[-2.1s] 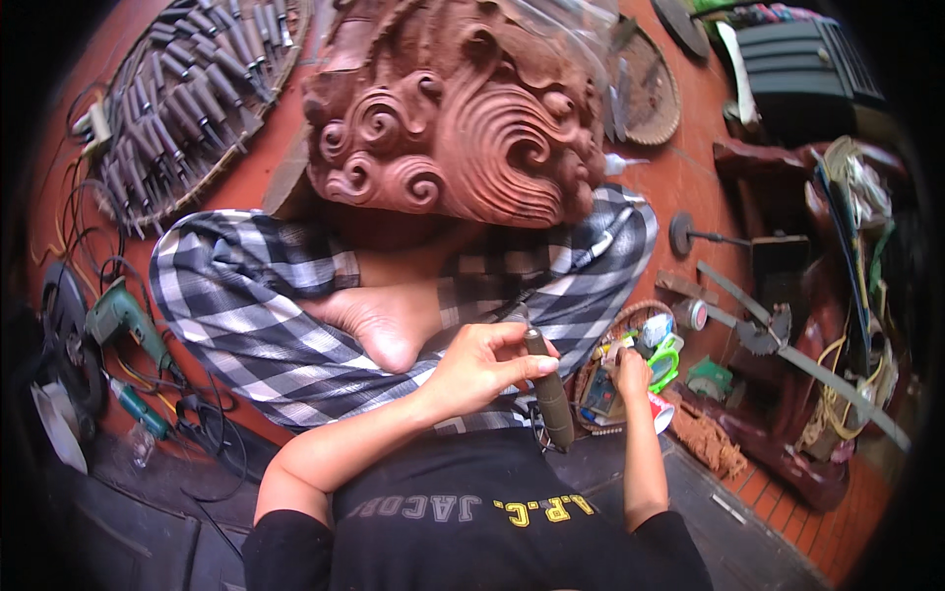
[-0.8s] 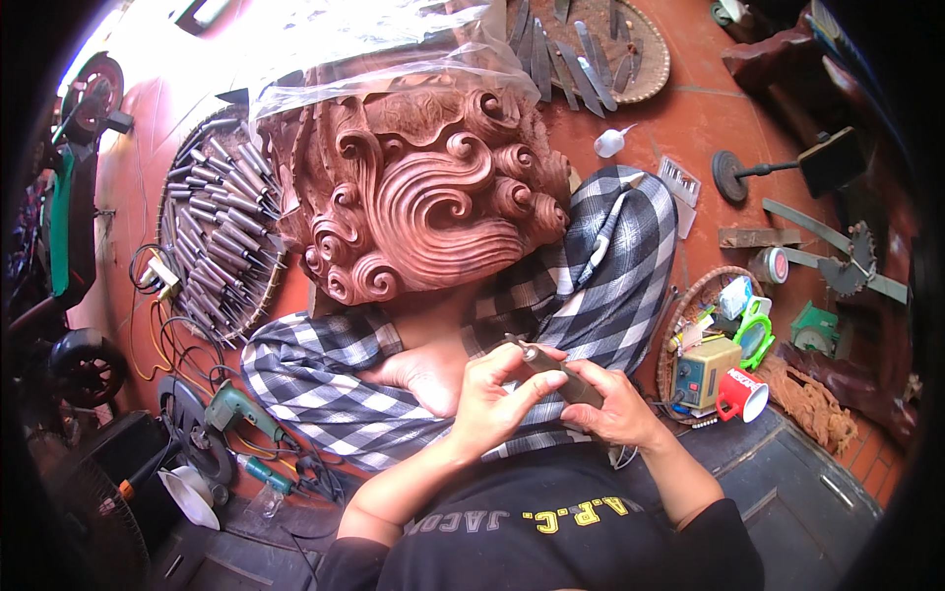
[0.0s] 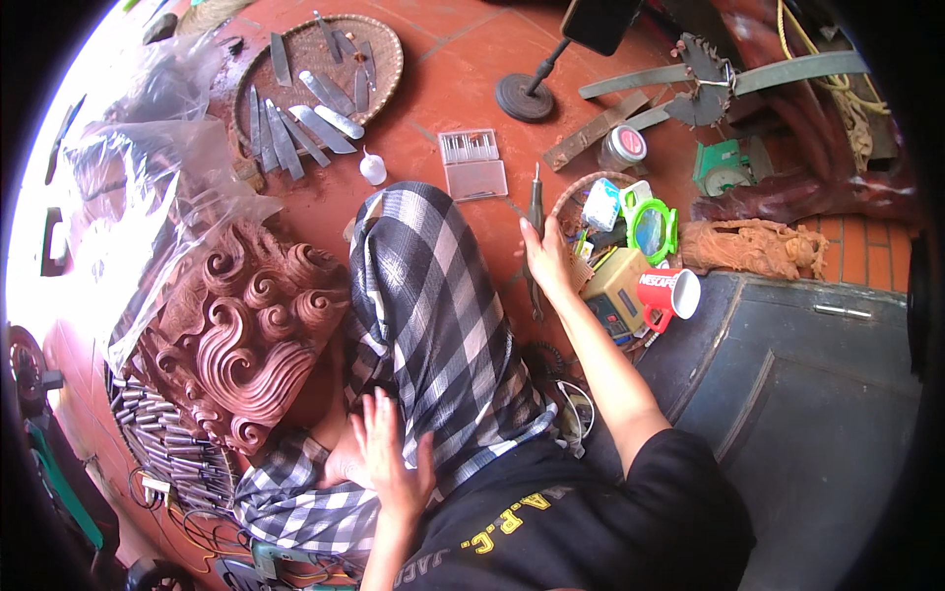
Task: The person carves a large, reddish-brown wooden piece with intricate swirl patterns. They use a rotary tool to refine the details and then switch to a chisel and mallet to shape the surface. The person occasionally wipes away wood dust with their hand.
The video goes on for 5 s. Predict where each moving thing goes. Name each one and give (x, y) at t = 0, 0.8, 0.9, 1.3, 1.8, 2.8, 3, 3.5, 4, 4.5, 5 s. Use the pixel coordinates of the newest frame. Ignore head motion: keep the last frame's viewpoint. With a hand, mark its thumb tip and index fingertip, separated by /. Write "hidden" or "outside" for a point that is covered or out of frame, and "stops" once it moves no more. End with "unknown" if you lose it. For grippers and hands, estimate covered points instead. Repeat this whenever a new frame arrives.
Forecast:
dark pen-shaped rotary tool: (536, 236) (528, 192) (527, 192) (521, 191) (513, 201) (517, 211) stops
long wooden mallet stick: hidden hidden hidden hidden hidden hidden hidden (528, 254) (481, 251) (463, 262) (449, 277)
narrow chisel with dark wooden handle: hidden hidden hidden hidden hidden hidden hidden (200, 539) (207, 507) (201, 537) (172, 547)
left hand: (417, 436)/(381, 402) (423, 423)/(397, 391) (423, 421)/(399, 388) (395, 414)/(379, 391) (365, 422)/(357, 407) (374, 419)/(357, 403) (343, 443)/(323, 433) (248, 484)/(238, 486) (214, 480)/(211, 484) (202, 523)/(202, 515) unknown
right hand: (522, 222)/(530, 228) (517, 195)/(536, 180) (517, 196)/(537, 178) (514, 203)/(539, 180) (508, 218)/(521, 198) (506, 260)/(497, 239) (531, 238)/(522, 218) (519, 281)/(506, 261) (475, 263)/(472, 257) (461, 291)/(461, 284) (439, 318)/(443, 317)

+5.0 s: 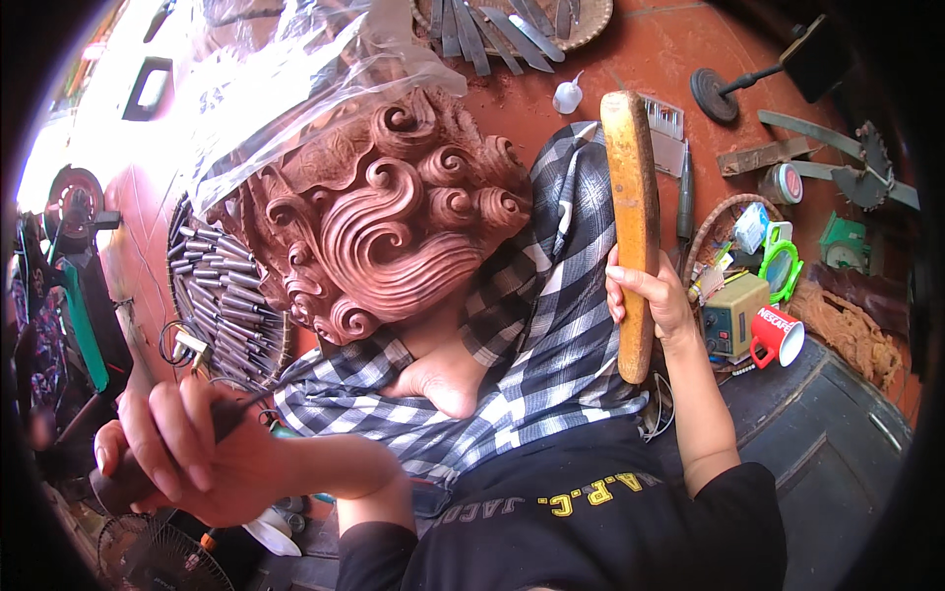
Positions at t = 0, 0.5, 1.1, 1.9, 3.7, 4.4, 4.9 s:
long wooden mallet stick: (636, 233) (636, 227) (606, 198) (516, 125) (624, 151) (620, 213) (622, 208)
narrow chisel with dark wooden handle: (207, 428) (325, 339) (344, 329) (387, 289) hidden hidden hidden
left hand: (125, 495)/(110, 448) (197, 346)/(302, 401) (228, 304)/(318, 364) (275, 231)/(357, 297) (307, 174)/(382, 200) (512, 346)/(428, 273) (543, 348)/(502, 283)

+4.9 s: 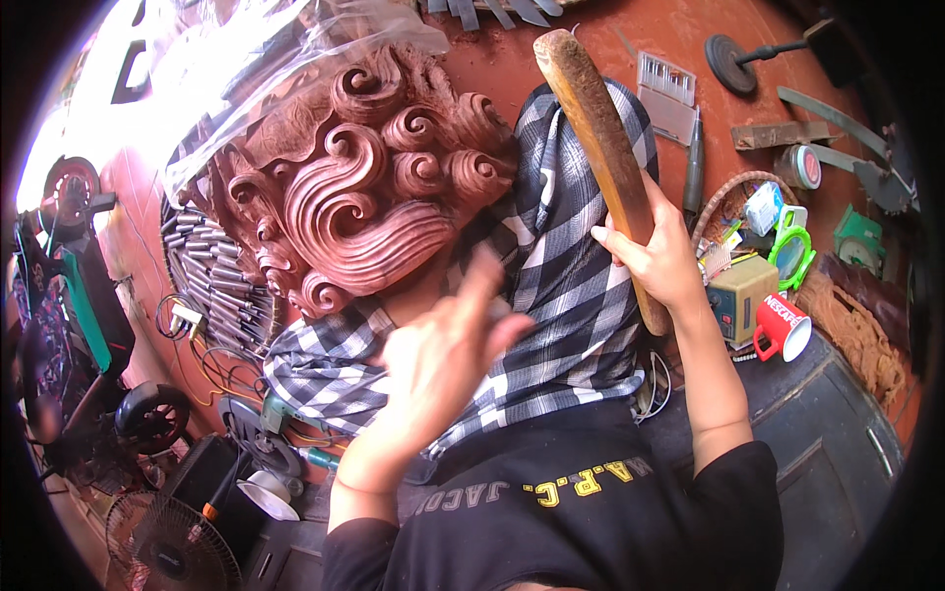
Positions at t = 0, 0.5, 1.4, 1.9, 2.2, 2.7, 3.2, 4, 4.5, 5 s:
long wooden mallet stick: (617, 177) (626, 176) (631, 174) (633, 173) (622, 173) (325, 426) (389, 439) (456, 394) (698, 185) (660, 255)
narrow chisel with dark wooden handle: hidden hidden (317, 352) (319, 349) (319, 345) hidden hidden hidden (238, 391) (271, 382)
left hand: (523, 328)/(479, 257) (496, 332)/(418, 249) (214, 387)/(282, 429) (232, 389)/(300, 413) (238, 380)/(301, 402) (255, 369)/(247, 307) (255, 365)/(223, 288) (260, 334)/(243, 254) (192, 399)/(241, 372) (268, 366)/(272, 376)

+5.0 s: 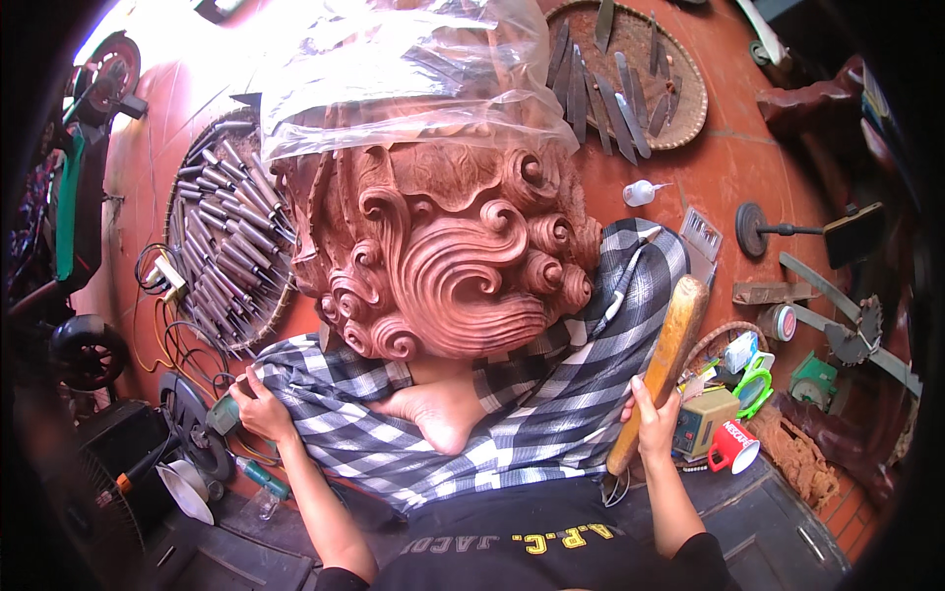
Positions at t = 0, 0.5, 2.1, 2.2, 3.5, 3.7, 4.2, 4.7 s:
long wooden mallet stick: (659, 374) (666, 379) (658, 371) (657, 371) (650, 356) (663, 368) (647, 317) hidden
narrow chisel with dark wooden handle: (245, 386) (221, 353) hidden hidden hidden hidden hidden hidden
left hand: (248, 368)/(246, 379) (229, 340)/(217, 350) (260, 350)/(259, 356) (260, 349)/(259, 355) (249, 345)/(246, 350) (244, 340)/(241, 343) (235, 333)/(231, 335) (251, 340)/(246, 343)
right hand: (636, 380)/(636, 385) (651, 378)/(651, 378) (649, 372)/(641, 373) (649, 371)/(641, 372) (666, 370)/(626, 367) (674, 368)/(655, 353) (644, 336)/(652, 303) (635, 73)/(622, 61)

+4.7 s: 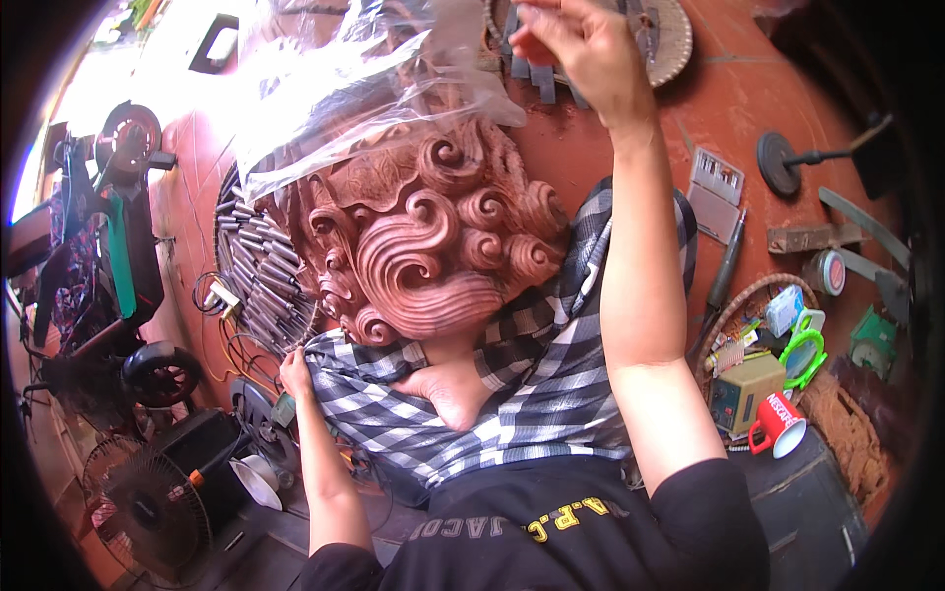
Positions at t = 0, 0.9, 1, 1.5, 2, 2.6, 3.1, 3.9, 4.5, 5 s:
left hand: (297, 346)/(295, 349) (298, 363)/(300, 365) (297, 364)/(298, 366) (292, 367)/(294, 369) (293, 362)/(292, 364) (293, 351)/(292, 353) (292, 355)/(292, 355) (281, 354)/(281, 354) (413, 299)/(394, 276) (429, 313)/(434, 293)
right hand: (532, 20)/(520, 13) (480, 79)/(477, 67) (482, 80)/(476, 67) (469, 83)/(470, 70) (463, 87)/(463, 73) (474, 89)/(476, 71) (467, 88)/(471, 75) (460, 82)/(462, 68) stops

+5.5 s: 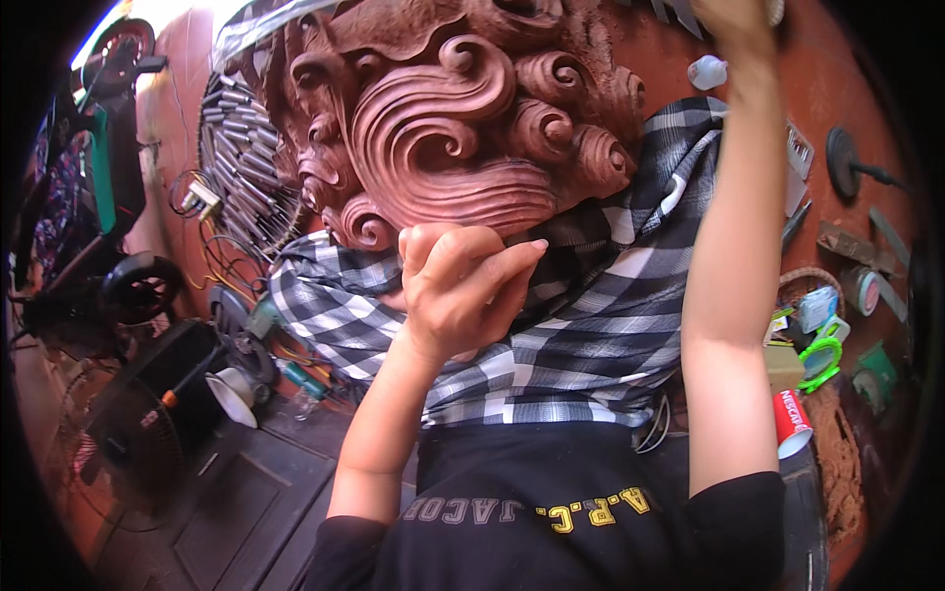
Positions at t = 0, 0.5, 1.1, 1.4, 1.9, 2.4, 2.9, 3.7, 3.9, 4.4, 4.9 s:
long wooden mallet stick: hidden hidden (780, 287) (738, 254) (725, 240) (711, 237) (715, 235) (721, 238) (721, 239) (723, 405) (745, 407)
wide-tipped gouge with wooden handle: hidden hidden hidden hidden (265, 194) (513, 378) (548, 296) (550, 286) (552, 284) (563, 278) (579, 266)
left hand: (515, 266)/(535, 251) (529, 270)/(547, 255) (525, 282)/(522, 269) (324, 241)/(327, 255) (270, 176)/(257, 191) (497, 386)/(548, 326) (639, 386)/(587, 341) (644, 386)/(591, 336) (647, 384)/(593, 331) (666, 375)/(601, 325) (690, 353)/(623, 307)
right hand: outside (728, 281)/(728, 261) (735, 321)/(744, 296) (712, 274)/(720, 266) (683, 278)/(697, 274) (669, 298)/(682, 291) (671, 303)/(684, 292) (674, 305)/(684, 291) (675, 312)/(687, 294) (715, 312)/(737, 319) (718, 299)/(745, 307)

